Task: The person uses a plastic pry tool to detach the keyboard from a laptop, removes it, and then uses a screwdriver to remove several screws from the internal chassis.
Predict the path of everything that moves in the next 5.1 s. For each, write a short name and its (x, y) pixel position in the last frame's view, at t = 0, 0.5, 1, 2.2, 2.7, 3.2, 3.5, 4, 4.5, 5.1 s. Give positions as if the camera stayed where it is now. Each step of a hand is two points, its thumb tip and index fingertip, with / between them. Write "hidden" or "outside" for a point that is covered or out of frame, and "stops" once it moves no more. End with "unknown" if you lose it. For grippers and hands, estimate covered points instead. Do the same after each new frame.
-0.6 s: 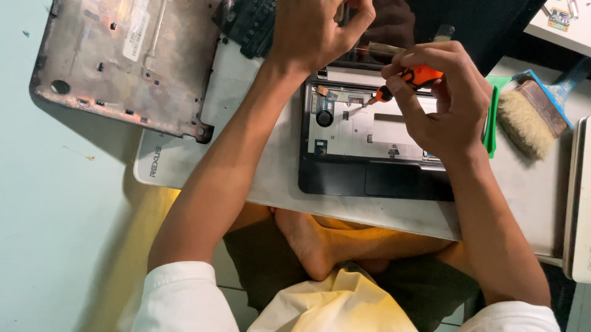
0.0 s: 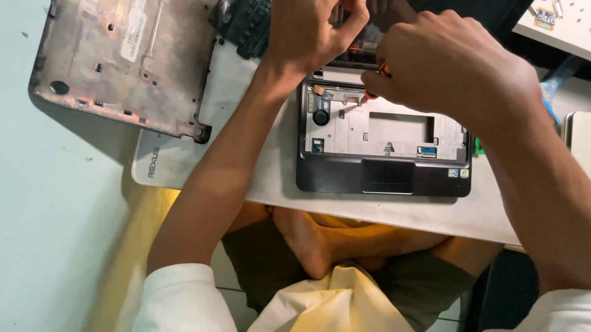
orange and black screwdriver: (377, 85) (379, 85) (354, 100) (378, 85) (385, 89) (381, 83) (385, 75) (378, 77) (378, 77) (383, 73)
blue HP netbook: (388, 106) (385, 105) (394, 95) hidden hidden (388, 113) (390, 109) (392, 103) stops
right hand: (381, 80)/(409, 84) (389, 88)/(391, 88) (369, 92)/(388, 79) (354, 61)/(400, 80) (355, 88)/(398, 78) (380, 96)/(385, 65) (355, 88)/(389, 53) (374, 96)/(376, 60) (376, 89)/(366, 59) (382, 92)/(383, 54)

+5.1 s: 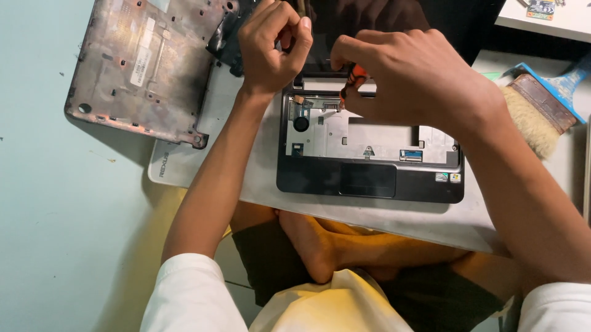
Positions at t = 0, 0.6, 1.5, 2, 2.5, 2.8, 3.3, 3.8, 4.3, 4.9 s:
orange and black screwdriver: (354, 78) (361, 77) (355, 83) (357, 78) (367, 66) (435, 18) (489, 27) (518, 41) outside outside
blue HP netbook: (375, 104) (374, 105) (376, 105) (375, 106) (376, 105) (398, 76) stops
tiny screw: hidden hidden hidden hidden (348, 107) (375, 67) (413, 51) (424, 46) hidden hidden
left hand: (306, 19)/(295, 39) (306, 20)/(297, 40) (307, 20)/(298, 40) (307, 19)/(298, 39) (307, 16)/(298, 38) (349, 57)/(350, 45) (409, 68)/(411, 48) (401, 50)/(406, 45) (561, 44)/(575, 38) outside
right hand: (355, 96)/(351, 62) (352, 78)/(359, 56) (363, 104)/(344, 68) (346, 87)/(357, 67) (363, 77)/(360, 47) (416, 35)/outside (463, 29)/(488, 15) (515, 27)/(523, 23) outside (567, 34)/outside

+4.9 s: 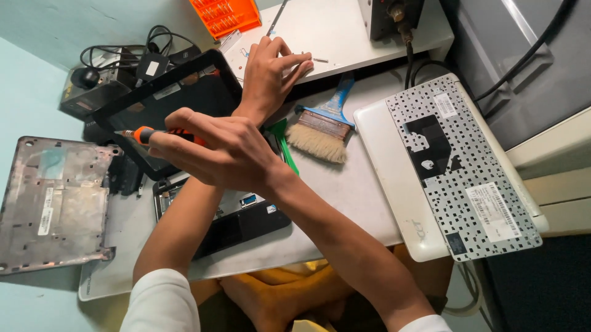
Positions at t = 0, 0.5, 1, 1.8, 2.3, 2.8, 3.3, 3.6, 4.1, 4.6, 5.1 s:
orange and black screwdriver: (162, 137) (178, 131) (211, 141) (228, 135) (216, 166) (208, 174) (194, 189) (174, 231) (163, 236) (150, 237) (145, 247)
blue HP netbook: (199, 166) (199, 166) (199, 166) (209, 190) (208, 189) (210, 193) (212, 197) (201, 198) (197, 194) (194, 195) (203, 191)
left hand: (311, 61)/(310, 58) (204, 145)/(204, 146) (122, 197)/(140, 203) (152, 196)/(163, 208) (152, 194)/(162, 207) (162, 195)/(167, 206) (167, 196)/(177, 205) (152, 195)/(161, 208) (148, 195)/(161, 205) (146, 195)/(160, 203) (164, 196)/(164, 200)
right hand: (163, 146)/(155, 136) (175, 138)/(179, 123) (189, 132)/(197, 124) (212, 128)/(223, 121) (205, 159)/(201, 153) (194, 167)/(198, 156) (193, 190)/(190, 173) (175, 237)/(169, 221) (169, 240)/(153, 227) (140, 233)/(159, 220) (150, 250)/(149, 251)

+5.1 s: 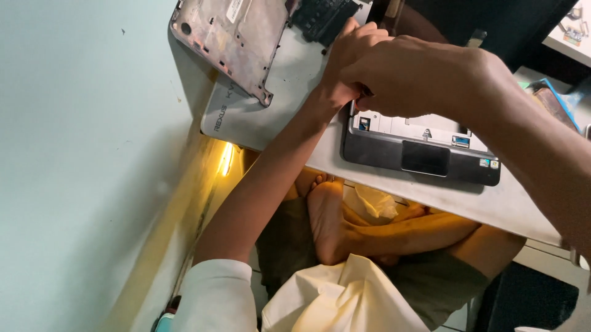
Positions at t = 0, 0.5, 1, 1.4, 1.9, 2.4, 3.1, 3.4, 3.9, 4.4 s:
orange and black screwdriver: (362, 95) (379, 89) (376, 85) (376, 83) (379, 84) (380, 83) (384, 87) (464, 70) (508, 87) (536, 90)
blue HP netbook: (432, 88) (442, 84) (452, 91) (440, 92) (444, 90) (447, 91) (441, 92) (446, 88) (445, 80) (445, 80)
tiny screw: hidden hidden hidden hidden hidden hidden hidden (396, 88) (452, 82) (491, 85)
left hand: (393, 57)/(384, 60) (401, 68)/(406, 44) (399, 63)/(416, 44) (404, 54)/(386, 62) (409, 64)/(391, 64) (412, 83)/(401, 61) (409, 45)/(387, 64) (412, 42)/(391, 64) (451, 83)/(451, 66) (473, 96)/(475, 84)
right hand: (370, 103)/(359, 102) (365, 69)/(380, 71) (374, 99)/(356, 63) (356, 96)/(378, 52) (356, 102)/(367, 58) (359, 101)/(377, 62) (384, 98)/(375, 76) (459, 71)/(473, 52) (516, 81)/(521, 80) (541, 80)/(543, 80)

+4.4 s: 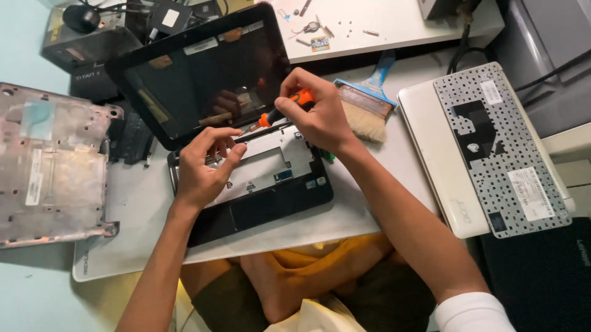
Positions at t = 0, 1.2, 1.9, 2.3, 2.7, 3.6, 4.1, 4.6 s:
orange and black screwdriver: (282, 111) (266, 141) (267, 137) (274, 115) (274, 109) (282, 104) (309, 82) (330, 98)
blue HP netbook: (231, 134) (231, 134) (231, 134) (231, 134) (237, 155) stops
left hand: (245, 145)/(242, 134) (356, 44)/(356, 42) (280, 74)/(291, 62) (190, 177)/(193, 170) (171, 182)/(162, 174) (170, 181)/(163, 173) (244, 163)/(242, 145) (279, 135)/(270, 136)
right hand: (277, 103)/(278, 102) (258, 132)/(266, 126) (260, 131)/(268, 131) (267, 108)/(272, 105) (275, 108)/(278, 97) (277, 103)/(284, 90) (306, 80)/(315, 77) (312, 88)/(330, 91)

